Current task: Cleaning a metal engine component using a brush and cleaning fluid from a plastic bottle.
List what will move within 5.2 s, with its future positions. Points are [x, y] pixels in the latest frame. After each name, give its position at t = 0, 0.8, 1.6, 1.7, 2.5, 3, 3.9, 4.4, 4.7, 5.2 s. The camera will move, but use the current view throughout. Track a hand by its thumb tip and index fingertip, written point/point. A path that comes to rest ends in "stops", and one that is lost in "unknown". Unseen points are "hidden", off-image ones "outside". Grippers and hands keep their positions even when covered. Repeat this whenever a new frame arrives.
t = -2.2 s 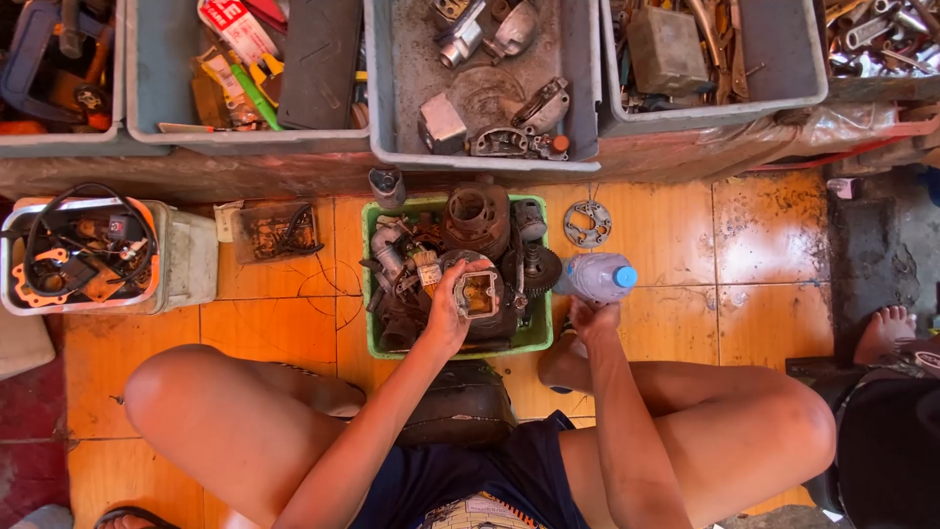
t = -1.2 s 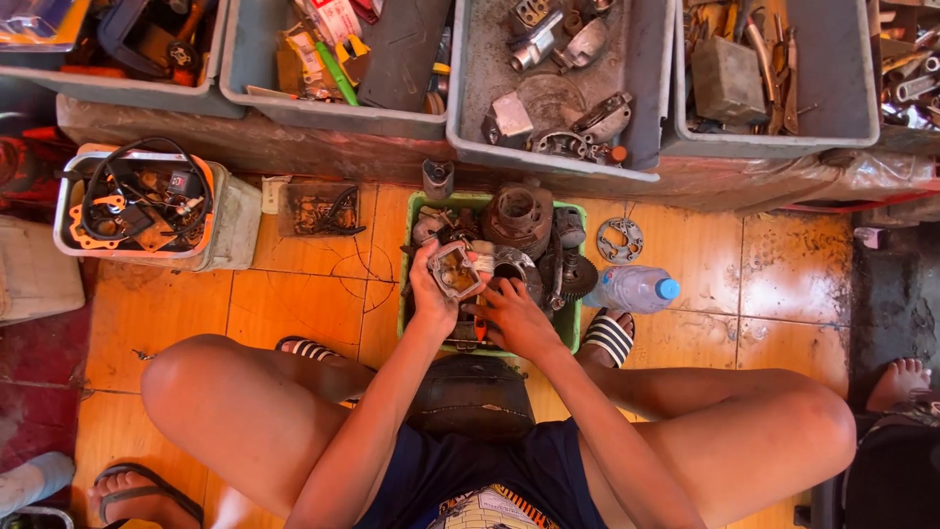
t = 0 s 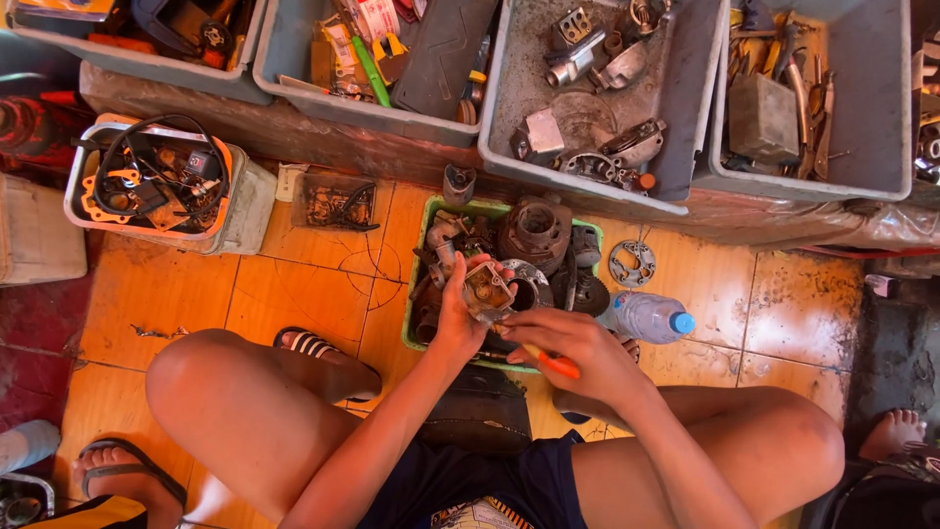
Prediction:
small metal carburetor bowl: [488, 289] [481, 295] [482, 292] [483, 293] [492, 298] [496, 300] [498, 301] [502, 303] [496, 301] [502, 296]
orange-handled paintbrush: [535, 348] [502, 354] [519, 341] [525, 336] [557, 298] [582, 271] [543, 286] [557, 285] [543, 302] [559, 296]
left hand: [460, 256]/[490, 259] [459, 279]/[496, 277] [464, 267]/[485, 267] [466, 264]/[489, 267] [488, 254]/[519, 269] [491, 258]/[512, 278] [494, 266]/[496, 266] [502, 270]/[512, 268] [493, 269]/[512, 270] [497, 263]/[521, 266]
right hand: [519, 352]/[508, 339] [498, 354]/[482, 339] [498, 344]/[490, 328] [502, 332]/[498, 316] [535, 301]/[532, 301] [573, 272]/[562, 278] [521, 292]/[521, 288] [534, 288]/[533, 289] [521, 299]/[521, 292] [533, 295]/[533, 291]

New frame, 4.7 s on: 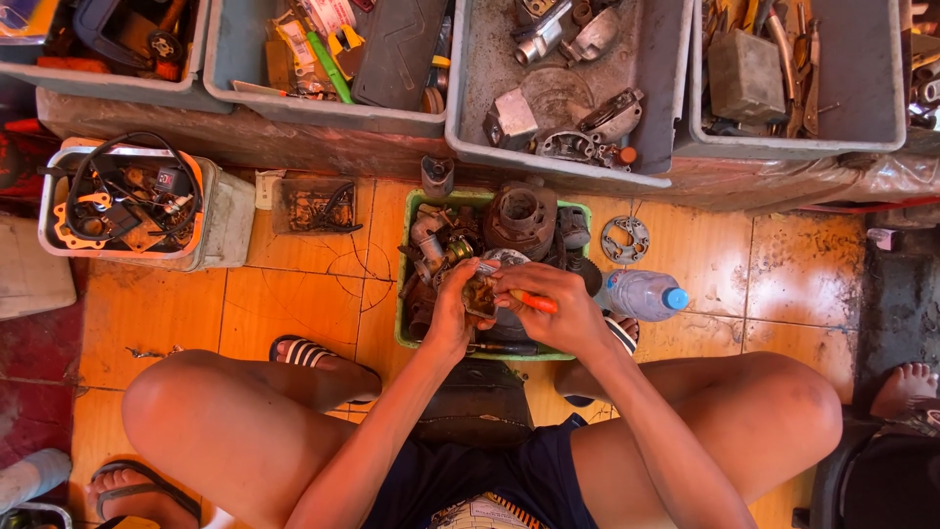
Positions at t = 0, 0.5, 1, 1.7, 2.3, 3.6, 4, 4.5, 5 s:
small metal carburetor bowl: [479, 295] [483, 290] [479, 287] [471, 279] [474, 277] [483, 289] [481, 291] [470, 286] [472, 279]
orange-handled paintbrush: [519, 295] [534, 288] [545, 268] [525, 281] [528, 277] [527, 280] [529, 280] [517, 284] [517, 286]
left hand: [472, 263]/[494, 261] [474, 257]/[501, 257] [463, 265]/[483, 249] [453, 256]/[462, 241] [448, 257]/[455, 252] [460, 261]/[477, 251] [465, 263]/[479, 243] [453, 260]/[471, 250] [459, 258]/[468, 243]
right hand: [496, 294]/[496, 287] [507, 289]/[507, 285] [538, 257]/[534, 263] [501, 275]/[501, 277] [506, 268]/[501, 270] [514, 263]/[517, 260] [516, 264]/[517, 262] [492, 279]/[486, 275] [493, 283]/[497, 272]

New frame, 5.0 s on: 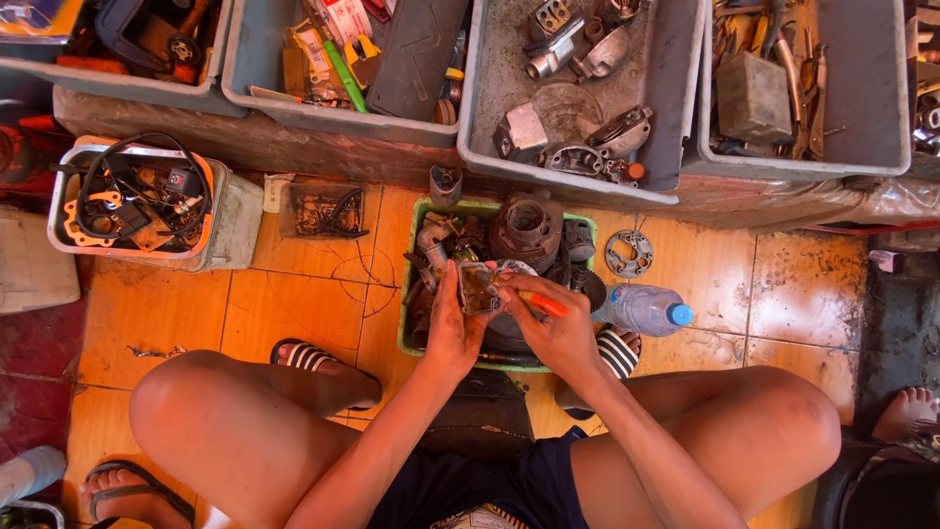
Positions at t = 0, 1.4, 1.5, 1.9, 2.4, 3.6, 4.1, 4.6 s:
orange-handled paintbrush: [526, 297] [516, 313] [521, 304] [533, 293] [513, 310] [526, 319] [541, 300] [549, 287]
left hand: [466, 267]/[475, 252] [468, 261]/[494, 271] [466, 271]/[483, 277] [452, 263]/[480, 257] [463, 269]/[478, 270] [483, 282]/[489, 264] [468, 269]/[486, 264] [474, 268]/[485, 256]
right hand: [502, 293]/[505, 282] [496, 306]/[494, 294] [503, 300]/[500, 290] [515, 288]/[510, 287] [495, 305]/[490, 300] [495, 315]/[496, 298] [517, 298]/[515, 292] [546, 278]/[538, 281]

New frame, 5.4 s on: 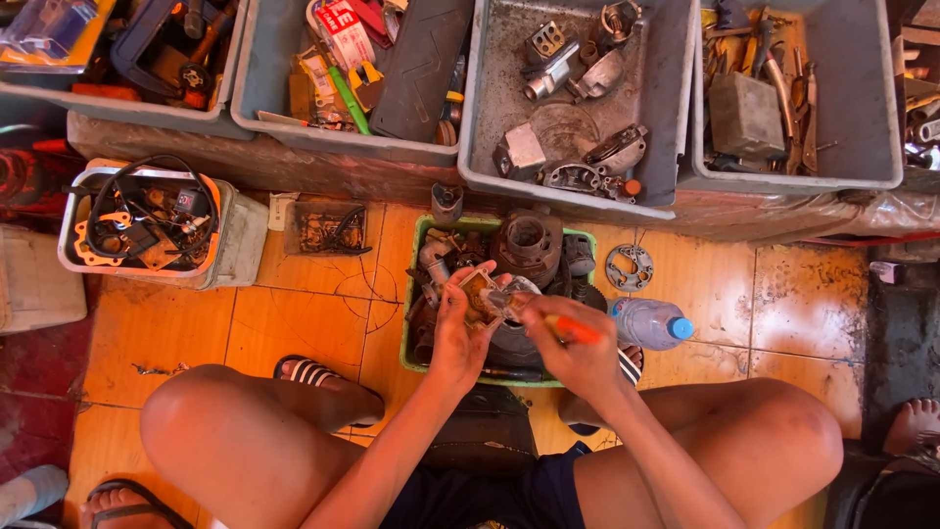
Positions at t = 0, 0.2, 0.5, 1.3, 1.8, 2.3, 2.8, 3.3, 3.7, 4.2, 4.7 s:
small metal carburetor bowl: [483, 298] [474, 310] [468, 308] [481, 312] [473, 303] [461, 293] [469, 297] [468, 293] [474, 295] [479, 314] [485, 323]
orange-handled paintbrush: [543, 317] [515, 367] [489, 372] [522, 358] [506, 377] [544, 312] [525, 304] [511, 307] [532, 298] [552, 277] [543, 288]
left hand: [448, 280]/[474, 269] [434, 277]/[473, 276] [432, 317]/[476, 269] [464, 283]/[493, 278] [447, 275]/[488, 275] [448, 286]/[454, 261] [454, 285]/[453, 264] [458, 283]/[452, 270] [460, 283]/[446, 275] [453, 279]/[483, 274] [460, 281]/[489, 309]
right hand: [517, 311]/[519, 307] [499, 364]/[484, 361] [476, 363]/[460, 355] [505, 348]/[485, 345] [489, 370]/[472, 372] [524, 308]/[517, 309] [516, 296]/[509, 299] [494, 295]/[495, 288] [514, 287]/[514, 285] [567, 257]/[552, 273] [549, 266]/[536, 281]

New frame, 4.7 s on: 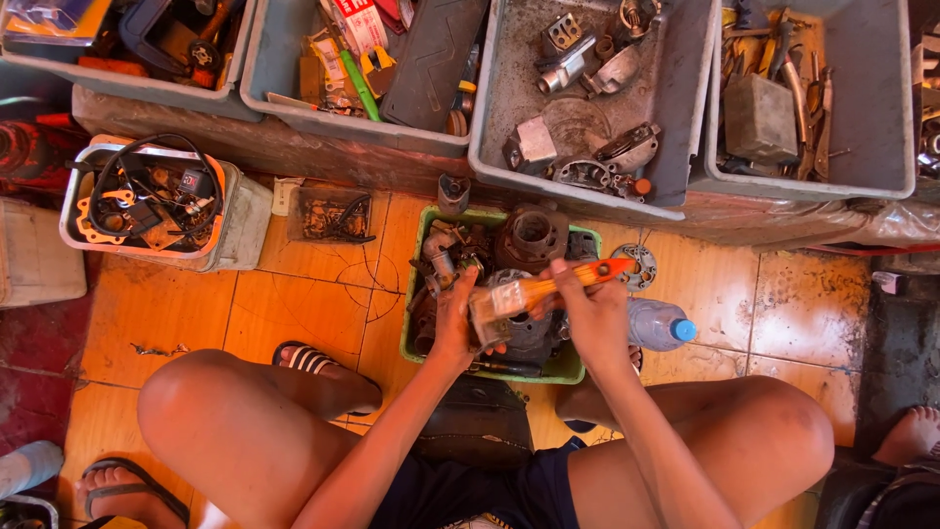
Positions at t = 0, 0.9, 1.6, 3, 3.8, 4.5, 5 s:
small metal carburetor bowl: [489, 317] [483, 310] [461, 305] [482, 303] [496, 312] [475, 293] [466, 288]
orange-handled paintbrush: [551, 285] [560, 284] [540, 294] [549, 290] [545, 283] [535, 296] [529, 299]
left hand: [466, 275]/[494, 304] [471, 267]/[494, 289] [441, 276]/[464, 282] [466, 274]/[501, 259] [483, 277]/[488, 266] [464, 273]/[481, 265] [427, 282]/[439, 271]
right hand: [558, 263]/[544, 278] [564, 263]/[551, 277] [538, 281]/[535, 291] [551, 274]/[545, 285] [548, 262]/[542, 277] [526, 284]/[525, 284] [520, 288]/[519, 283]

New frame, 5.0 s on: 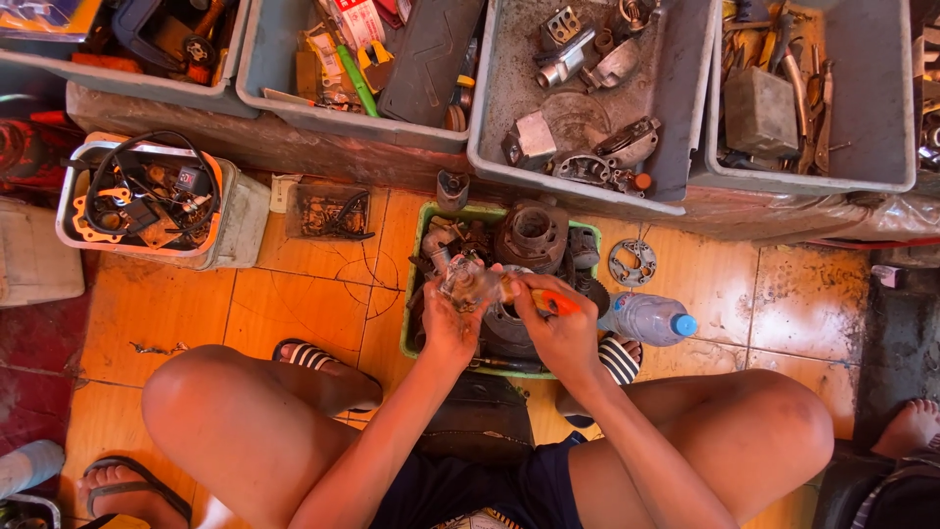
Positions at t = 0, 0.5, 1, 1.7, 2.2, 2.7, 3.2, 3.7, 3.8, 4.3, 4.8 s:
small metal carburetor bowl: [466, 285] [465, 278] [464, 290] [491, 306] [496, 307] [501, 313] [494, 300] [471, 284] [468, 283] [472, 279] [478, 290]
orange-handled paintbrush: [529, 295] [532, 291] [551, 274] [547, 275] [544, 274] [538, 275] [558, 268] [568, 264] [544, 273] [540, 275] [534, 282]
left hand: [425, 279]/[438, 268] [438, 283]/[459, 263] [450, 266]/[467, 258] [477, 278]/[494, 270] [476, 264]/[500, 269] [467, 267]/[499, 281] [463, 267]/[494, 274] [445, 264]/[466, 273] [445, 261]/[469, 268] [421, 258]/[465, 252] [467, 270]/[470, 268]
right hand: [519, 285]/[518, 279] [522, 284]/[530, 288] [553, 260]/[550, 270] [548, 257]/[546, 273] [551, 261]/[550, 273] [536, 263]/[541, 278] [560, 253]/[553, 264] [578, 251]/[570, 259] [553, 256]/[543, 268] [536, 260]/[537, 266] [528, 275]/[531, 279]

